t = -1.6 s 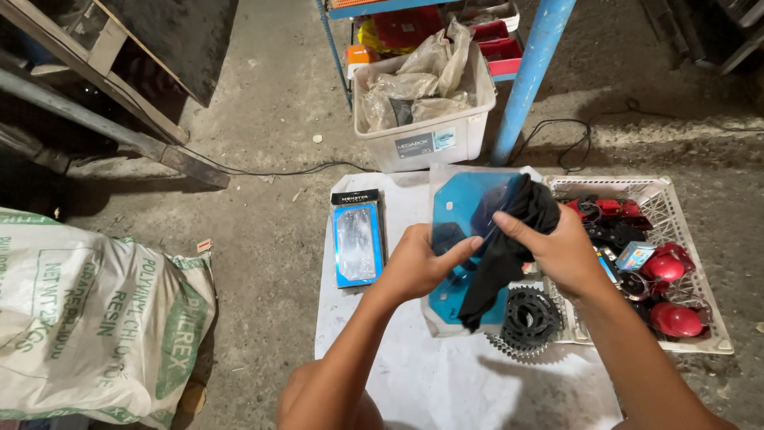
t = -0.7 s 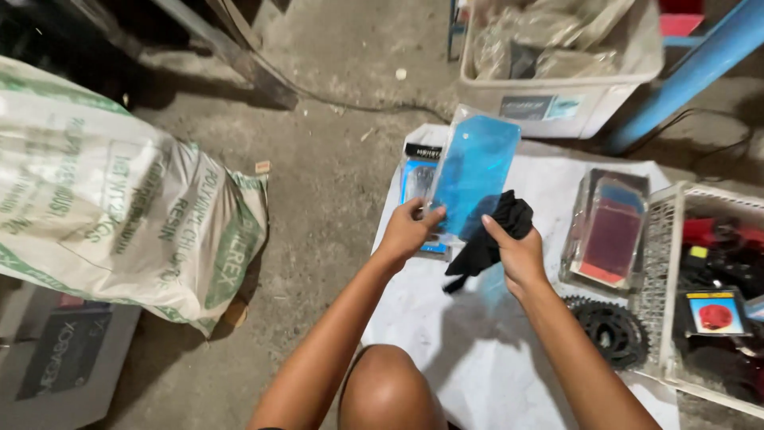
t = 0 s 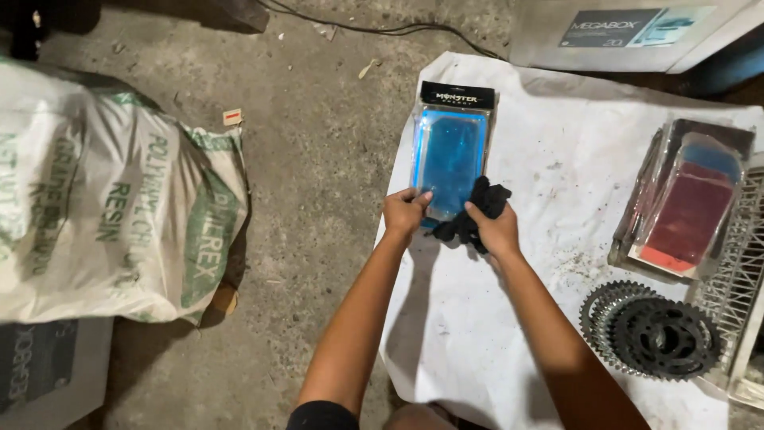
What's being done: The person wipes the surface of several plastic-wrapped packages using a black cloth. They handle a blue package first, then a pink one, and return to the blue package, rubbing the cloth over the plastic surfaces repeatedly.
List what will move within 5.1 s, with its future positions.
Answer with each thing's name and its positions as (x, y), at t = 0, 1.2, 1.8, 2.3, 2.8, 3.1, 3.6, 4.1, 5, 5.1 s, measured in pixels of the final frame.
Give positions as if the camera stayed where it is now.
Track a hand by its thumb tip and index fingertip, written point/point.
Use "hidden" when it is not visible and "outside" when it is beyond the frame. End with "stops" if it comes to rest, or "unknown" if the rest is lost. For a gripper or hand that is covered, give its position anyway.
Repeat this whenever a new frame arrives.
black cloth: (475, 215) (527, 239) (652, 270) (672, 238) (671, 236) (664, 242) (649, 240) (634, 242) outside outside
translucent pink plate in clear plastic wrap: (686, 220) (686, 220) (686, 220) (692, 196) (686, 198) (692, 213) (690, 211) (675, 204) outside outside
left hand: (429, 197)/(427, 200) (459, 181)/(447, 183) (608, 223)/(593, 219) (655, 218)/(634, 202) (630, 221)/(619, 207) (629, 231)/(619, 223) (633, 237)/(616, 227) (622, 234)/(607, 226) (721, 217)/(727, 203) outside
right hand: (466, 207)/(479, 206) (536, 216)/(536, 227) (673, 242)/(674, 254) (672, 228)/(679, 234) (676, 228)/(682, 235) (664, 238)/(685, 242) (653, 245)/(673, 244) (641, 242)/(653, 243) outside outside

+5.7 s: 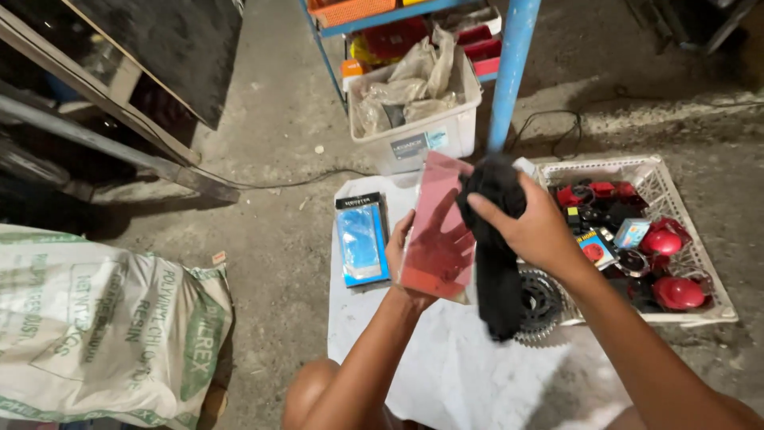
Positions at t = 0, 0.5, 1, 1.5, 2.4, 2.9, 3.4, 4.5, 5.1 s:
black cloth: (495, 233) (493, 165) (436, 213) (433, 236) (428, 229) (442, 207) (447, 210) (546, 139) (516, 168)
translucent pink plate in clear plastic wrap: (439, 229) (456, 231) (435, 202) (437, 195) (426, 197) (416, 198) (421, 205) (455, 218) (452, 219)
left hand: (409, 209)/(450, 197) (440, 207)/(476, 202) (404, 197)/(437, 193) (400, 185)/(436, 177) (393, 189)/(434, 186) (377, 183)/(418, 170) (377, 195)/(422, 175) (423, 209)/(488, 201) (419, 203)/(481, 202)
right hand: (467, 201)/(482, 180) (474, 160)/(504, 136) (431, 236)/(435, 209) (435, 256)/(429, 217) (434, 244)/(435, 214) (451, 216)/(446, 201) (462, 215)/(448, 196) (554, 127)/(574, 135) (527, 175)/(514, 122)

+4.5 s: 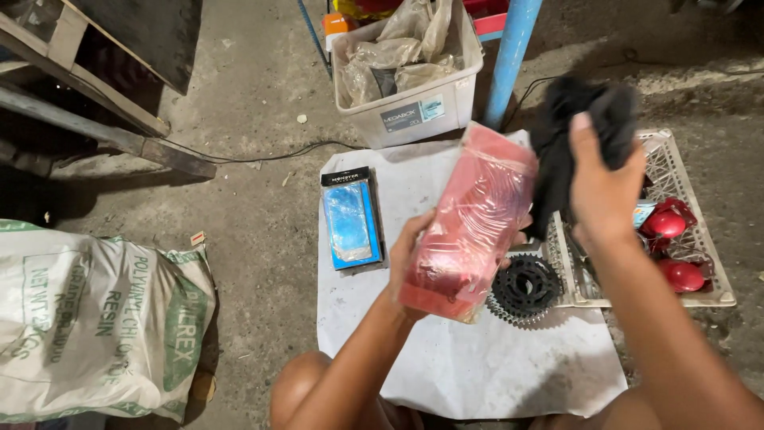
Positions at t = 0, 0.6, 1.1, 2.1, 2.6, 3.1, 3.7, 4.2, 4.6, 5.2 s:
black cloth: (571, 137) (536, 168) (552, 160) (528, 195) (512, 204) (514, 200) (521, 216) (548, 167) (520, 203) (508, 206)
translucent pink plate in clear plastic wrap: (468, 223) (464, 224) (456, 217) (450, 221) (452, 213) (464, 205) (459, 218) (476, 209) (472, 234) (477, 238)
left hand: (432, 211)/(504, 205) (427, 203)/(496, 205) (424, 199)/(485, 194) (417, 193)/(483, 193) (437, 216)/(448, 211) (448, 206)/(460, 205) (438, 220)/(449, 219) (448, 212)/(459, 210) (450, 232)/(455, 235) (449, 238)/(457, 237)
right hand: (582, 124)/(602, 134) (549, 177)/(537, 117) (561, 159)/(549, 122) (533, 163)/(508, 156) (495, 186)/(502, 174) (526, 150)/(521, 152) (514, 187)/(510, 170) (591, 129)/(572, 143) (491, 206)/(495, 183) (483, 230)/(486, 207)

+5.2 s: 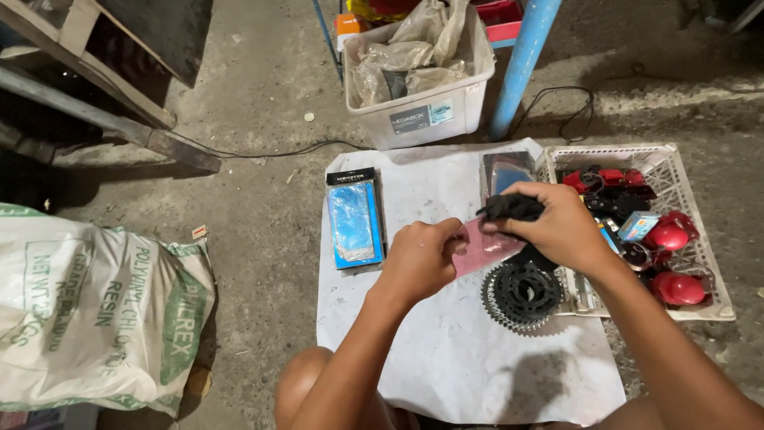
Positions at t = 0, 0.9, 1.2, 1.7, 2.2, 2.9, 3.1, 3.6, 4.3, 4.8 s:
black cloth: (513, 213) (520, 207) (505, 220) (512, 208) (503, 223) (511, 207) (521, 194) (491, 209) (502, 205) (502, 216)
translucent pink plate in clear plastic wrap: (481, 244) (479, 234) (464, 239) (475, 235) (469, 240) (468, 231) (466, 218) (441, 207) stops
left hand: (453, 243)/(461, 242) (455, 234)/(461, 234) (444, 234)/(449, 232) (454, 231)/(462, 228) (449, 234)/(456, 233) (446, 227)/(451, 227) (445, 223)/(451, 221) (417, 200)/(430, 199) stops
right hand: (488, 236)/(491, 213) (492, 194)/(499, 190) (519, 187)/(505, 175) (492, 196)/(497, 190) (486, 219)/(493, 205) (490, 193)/(498, 189) (535, 150)/(534, 158) (476, 200)/(485, 186) (481, 194)/(493, 184) (472, 195)/(487, 182)

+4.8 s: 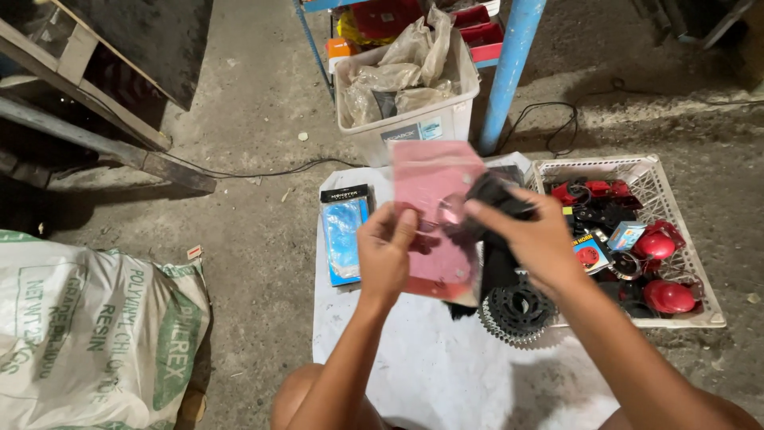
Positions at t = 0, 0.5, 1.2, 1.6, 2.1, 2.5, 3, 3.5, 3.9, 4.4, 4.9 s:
black cloth: (494, 227) (468, 253) (498, 223) (415, 258) (467, 233) (448, 236) (403, 284) (417, 275) (460, 236) (434, 262) (471, 232)
translucent pink plate in clear plastic wrap: (437, 221) (416, 208) (451, 206) (390, 202) (448, 233) (436, 210) (370, 200) (380, 220) (347, 211) (342, 196) (372, 182)
left hand: (414, 210)/(421, 216) (393, 203)/(405, 210) (502, 253)/(426, 177) (345, 197)/(376, 160) (427, 228)/(456, 180) (402, 220)/(452, 220) (314, 202)/(354, 158) (334, 204)/(375, 190) (304, 196)/(330, 173) (367, 236)/(332, 146) (401, 217)/(408, 204)
right hand: (464, 207)/(479, 194) (443, 253)/(449, 247) (488, 195)/(495, 212) (396, 293)/(393, 264) (460, 252)/(457, 195) (437, 292)/(435, 215) (398, 326)/(382, 300) (418, 290)/(399, 287) (460, 235)/(451, 216) (458, 246)/(448, 227) (464, 235)/(467, 223)

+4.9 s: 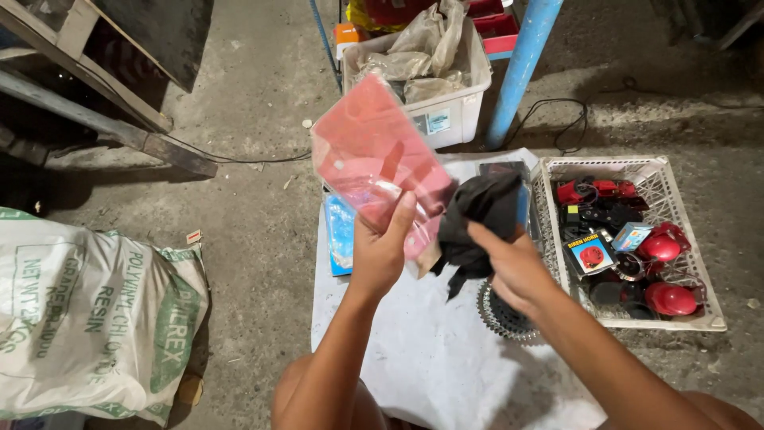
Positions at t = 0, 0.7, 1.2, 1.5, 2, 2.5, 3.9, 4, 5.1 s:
black cloth: (477, 225) (477, 219) (467, 233) (470, 224) (474, 228) (461, 235) (436, 267) (439, 268) (458, 255)
translucent pink plate in clear plastic wrap: (380, 170) (357, 170) (432, 228) (429, 235) (437, 232) (373, 183) (390, 180) (385, 181) (397, 174)
left hand: (408, 206)/(416, 193) (387, 195)/(364, 156) (448, 221)/(460, 182) (446, 230)/(448, 197) (451, 235)/(458, 191) (393, 204)/(370, 167) (393, 198)/(376, 165) (391, 196)/(376, 164) (407, 195)/(398, 163)
right hand: (470, 227)/(473, 215) (517, 178)/(469, 179) (459, 219)/(462, 189) (474, 209)/(477, 188) (477, 215)/(470, 209) (458, 228)/(465, 204) (432, 252)/(439, 266) (428, 256)/(441, 262) (450, 228)/(462, 235)

